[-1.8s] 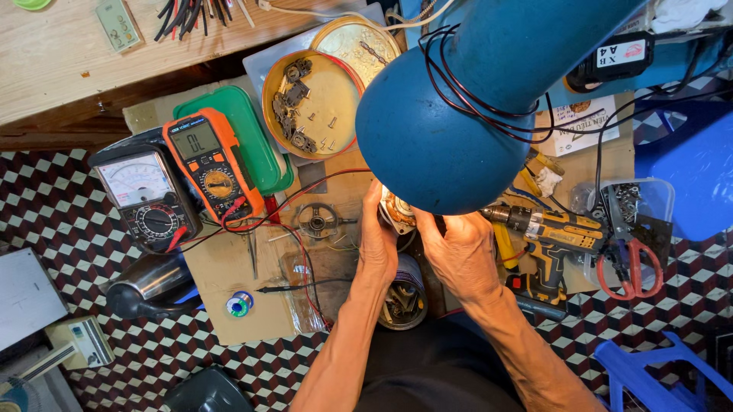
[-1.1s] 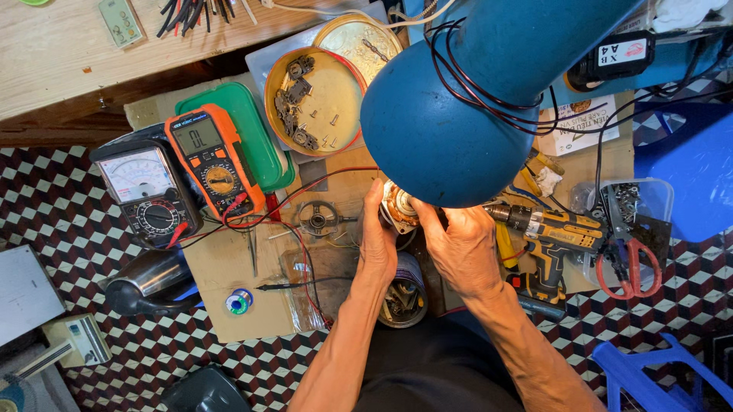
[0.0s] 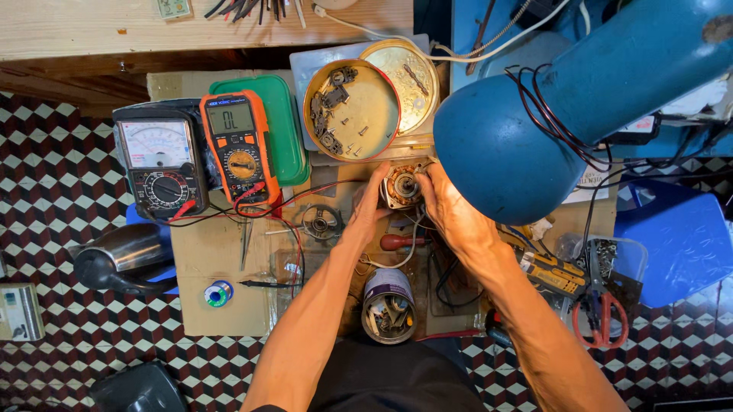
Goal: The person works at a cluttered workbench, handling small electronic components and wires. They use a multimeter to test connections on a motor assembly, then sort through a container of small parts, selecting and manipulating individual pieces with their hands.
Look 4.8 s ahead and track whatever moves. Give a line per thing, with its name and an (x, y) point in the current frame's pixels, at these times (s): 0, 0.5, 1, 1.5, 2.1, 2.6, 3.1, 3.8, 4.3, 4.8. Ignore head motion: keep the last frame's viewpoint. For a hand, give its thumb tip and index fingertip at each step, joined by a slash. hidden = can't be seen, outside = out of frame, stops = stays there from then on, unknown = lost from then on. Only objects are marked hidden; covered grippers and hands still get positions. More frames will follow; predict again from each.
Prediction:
motor stator with copper windings and shaft: (402, 187) (399, 174) stops
round metal motor end cover: (320, 223) (320, 223) (320, 223) (320, 223) (316, 223) (326, 220) (381, 237) (385, 236) stops
left hand: (382, 166)/(392, 171) (380, 159)/(371, 161) (382, 145)/(381, 154) (372, 186)/(363, 185) (340, 234)/(292, 211) (344, 237)/(304, 204) (401, 267)/(367, 214) (391, 264)/(373, 216) (394, 260)/(372, 212) (395, 264)/(368, 210)
right hand: (423, 178)/(436, 189) (413, 168)/(420, 154) (413, 165)/(421, 125) (419, 174)/(434, 127) (418, 179)/(438, 139) (414, 228)/(422, 204) (384, 254)/(390, 233) (382, 246)/(387, 238) (391, 239)/(392, 230) (401, 235)/(395, 231)

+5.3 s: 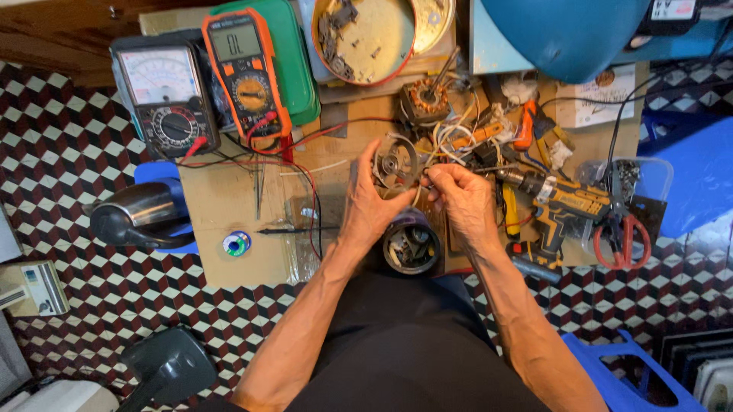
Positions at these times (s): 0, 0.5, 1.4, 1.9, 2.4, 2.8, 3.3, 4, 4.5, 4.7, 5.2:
round metal motor end cover: (395, 164) (337, 185) (345, 179) (351, 177) (357, 171) (366, 168) (380, 172) (385, 172) (387, 170) (385, 168) (381, 167)
small metal washer: (425, 175) hidden hidden hidden hidden (497, 40) stops
left hand: (413, 191)/(375, 137) (361, 206)/(316, 164) (372, 202)/(323, 160) (376, 199)/(328, 155) (384, 194)/(336, 149) (393, 190)/(344, 142) (405, 196)/(362, 144) (408, 195)/(369, 144) (408, 197)/(369, 143) (406, 196)/(366, 143) (402, 196)/(361, 142)
right hand: (435, 171)/(427, 176) (453, 194)/(447, 196) (479, 53)/(476, 44) (501, 54)/(504, 38) (503, 43)/(502, 59) (519, 35)/(514, 37) (386, 180)/(389, 166) (389, 178)/(391, 164) (401, 167)/(397, 167) (406, 163)/(400, 171) (413, 157)/(406, 172)

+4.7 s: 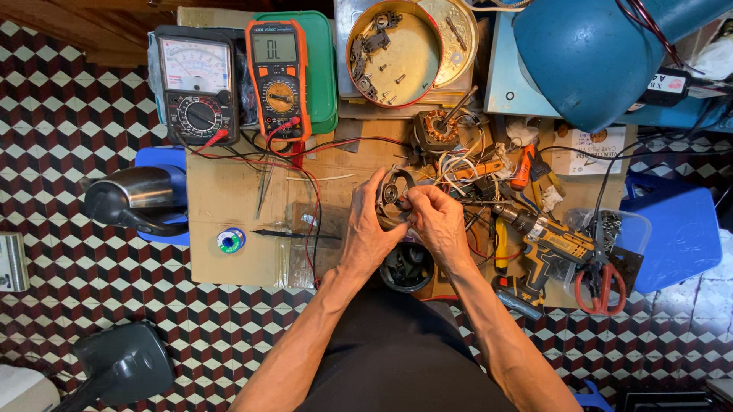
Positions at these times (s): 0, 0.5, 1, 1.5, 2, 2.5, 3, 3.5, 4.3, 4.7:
round metal motor end cover: (394, 195) (390, 193) (387, 193) (385, 193) (379, 194) (350, 185) (340, 180) stops
small metal washer: hidden hidden hidden hidden hidden (456, 190) (433, 217) (426, 242) hidden hidden
left hand: (409, 223)/(380, 168) (406, 223)/(375, 167) (402, 222)/(371, 167) (403, 220)/(367, 167) (397, 219)/(364, 171) (365, 205)/(332, 167) (424, 243)/(424, 211) (414, 246)/(418, 237) (379, 234)/(387, 242) (400, 248)/(408, 254)
right hand: (413, 192)/(406, 199) (421, 188)/(412, 200) (423, 191)/(409, 198) (421, 193)/(411, 199) (437, 188)/(425, 204) (461, 191)/(432, 195) (466, 214)/(432, 211) (459, 256)/(426, 245) (593, 165)/(591, 152) (550, 120)/(593, 68)

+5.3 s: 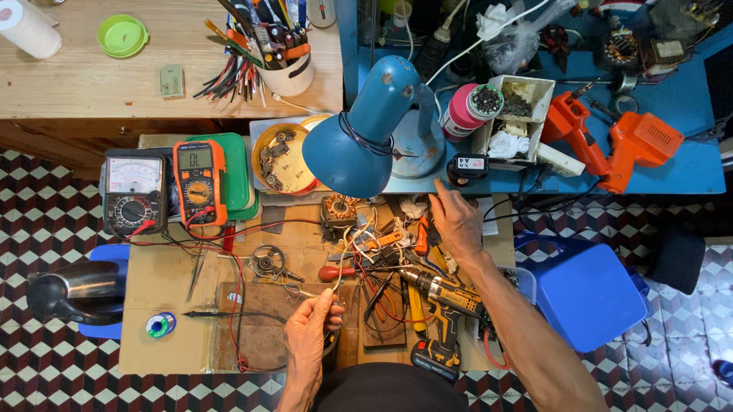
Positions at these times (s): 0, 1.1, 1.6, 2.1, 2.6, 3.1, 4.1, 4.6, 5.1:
left hand: (325, 295)/(336, 305) (334, 300)/(342, 304) (333, 290)/(343, 293) (344, 236)/(350, 227) (346, 237)/(354, 234) (349, 235)/(357, 237) (342, 238)/(350, 238) (343, 240)/(351, 241) (346, 225)/(350, 222)
right hand: (433, 199)/(437, 182) (435, 195)/(438, 179) (398, 193)/(396, 192) (360, 217)/(359, 206) (355, 227)/(353, 229) (363, 228)/(359, 233) (374, 197)/(377, 176) (377, 191)/(378, 178) (378, 205)/(373, 199)

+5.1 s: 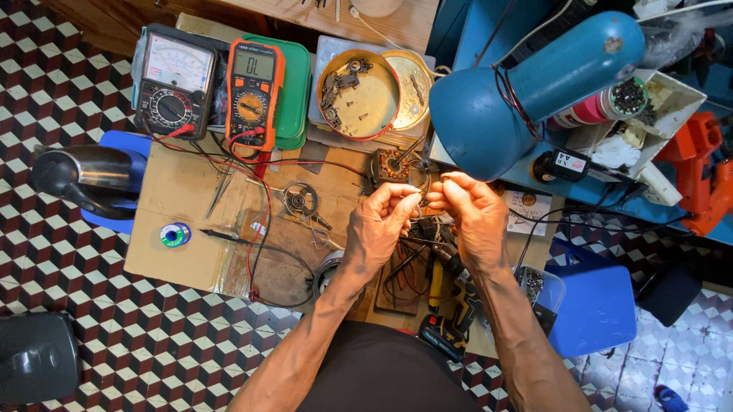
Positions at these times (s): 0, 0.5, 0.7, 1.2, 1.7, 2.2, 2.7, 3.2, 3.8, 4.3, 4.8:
small metal washer: (419, 195) (431, 195) (429, 193) (427, 191) hidden hidden hidden hidden hidden (396, 244) hidden
left hand: (415, 199)/(417, 195) (424, 204)/(424, 191) (421, 202)/(422, 189) (420, 197)/(421, 184) (415, 188)/(415, 176) (408, 185)/(408, 172) (406, 186)/(406, 173) (397, 191)/(400, 193) (397, 213)/(403, 212) (390, 253)/(399, 247) (283, 255)/(287, 254)
right hand: (452, 186)/(446, 176) (440, 201)/(437, 191) (438, 199)/(433, 189) (435, 197)/(430, 189) (425, 186)/(422, 178) (417, 184)/(412, 176) (419, 180)/(414, 174) (458, 158)/(468, 144) (471, 157)/(468, 167) (404, 243)/(396, 243) (373, 245)/(371, 238)

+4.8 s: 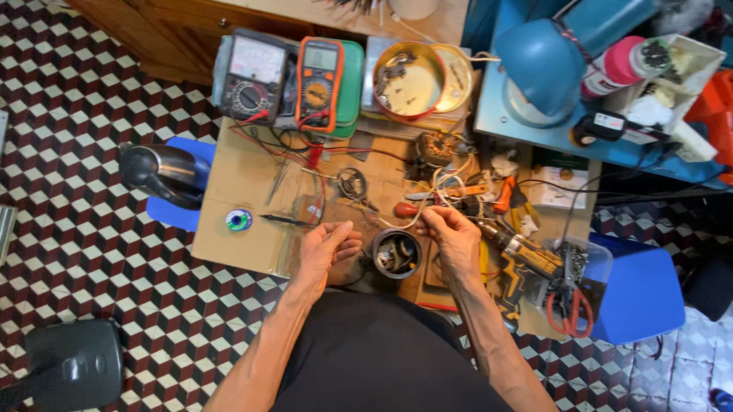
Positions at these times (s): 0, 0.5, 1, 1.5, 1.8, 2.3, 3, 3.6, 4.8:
motor stator with copper windings and shaft: (436, 149) (436, 149) (436, 149) (436, 149) (436, 149) (459, 147) (464, 163) (465, 196) (428, 170)
left hand: (346, 224)/(347, 227) (298, 223)/(306, 222) (330, 224)/(336, 229) (338, 228)/(341, 228) (352, 225)/(354, 226) (459, 133)/(457, 132) (461, 141)/(458, 139) (466, 174)/(471, 170) (411, 198)/(412, 194)
right hand: (428, 211)/(424, 208) (386, 184)/(386, 179) (484, 158)/(489, 155) (465, 162)/(466, 158) (474, 149)/(471, 149) (486, 139)/(490, 137) (517, 169)/(531, 167) (509, 193)/(511, 186) (457, 166)/(455, 165)

